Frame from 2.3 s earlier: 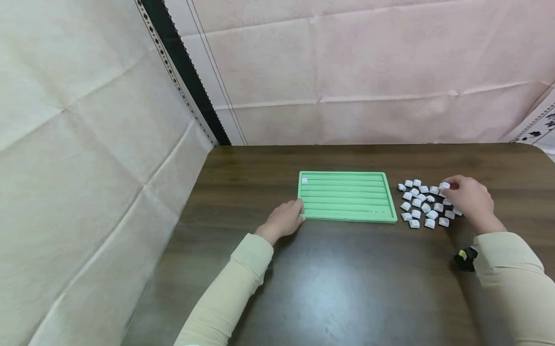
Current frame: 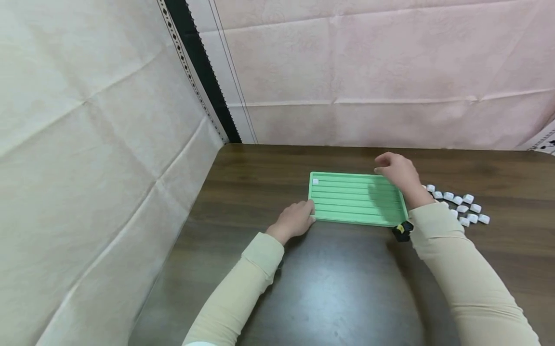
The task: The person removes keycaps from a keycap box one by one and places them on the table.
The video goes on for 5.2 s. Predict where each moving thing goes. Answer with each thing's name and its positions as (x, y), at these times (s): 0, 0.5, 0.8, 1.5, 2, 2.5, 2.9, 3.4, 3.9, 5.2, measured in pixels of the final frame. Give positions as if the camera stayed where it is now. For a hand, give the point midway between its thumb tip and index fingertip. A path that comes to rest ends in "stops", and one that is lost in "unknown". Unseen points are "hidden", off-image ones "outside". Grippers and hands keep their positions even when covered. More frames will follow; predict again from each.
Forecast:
white keycap: (316, 181) (316, 181) (316, 181) (315, 182) (315, 181) (327, 177) (346, 174) (380, 171) (405, 175) (449, 181)
right hand: (373, 164) (338, 172) (323, 176) (313, 181) (313, 181) (325, 178) (344, 174) (377, 171) (402, 176) (447, 181)

